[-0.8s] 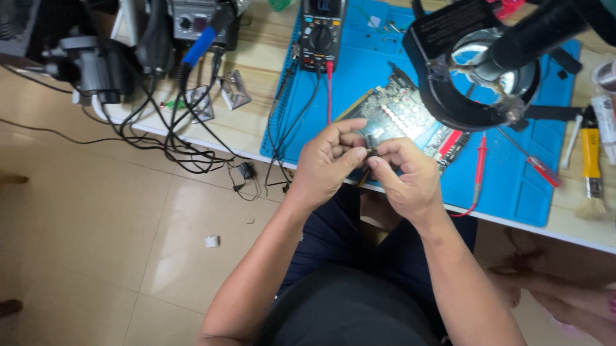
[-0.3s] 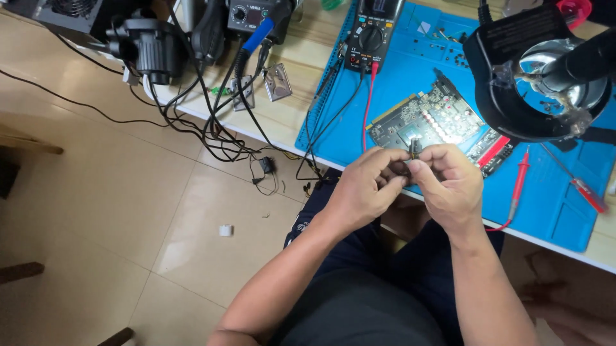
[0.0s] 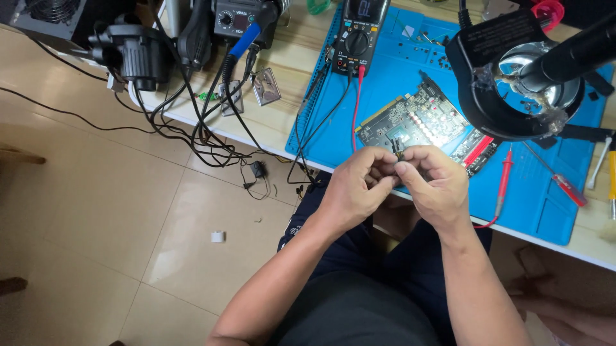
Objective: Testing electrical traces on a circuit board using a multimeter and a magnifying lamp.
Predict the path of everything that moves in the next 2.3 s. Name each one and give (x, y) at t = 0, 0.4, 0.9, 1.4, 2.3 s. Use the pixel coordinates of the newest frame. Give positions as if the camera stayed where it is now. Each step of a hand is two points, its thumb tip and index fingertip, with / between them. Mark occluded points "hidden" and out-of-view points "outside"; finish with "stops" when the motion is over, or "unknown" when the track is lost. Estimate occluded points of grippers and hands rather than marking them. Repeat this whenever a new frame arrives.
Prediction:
black and yellow power cable with connector: (398, 157) (407, 161) (397, 173) (375, 208) (410, 253)
left hand: (393, 179)/(396, 158) (391, 181)/(399, 163) (201, 139)/(215, 149) (293, 161)/(294, 158) (300, 188)/(314, 172)
right hand: (400, 161)/(405, 159) (407, 160)/(411, 163) (406, 160)/(411, 169) (386, 207)/(390, 201) (563, 330)/(554, 319)

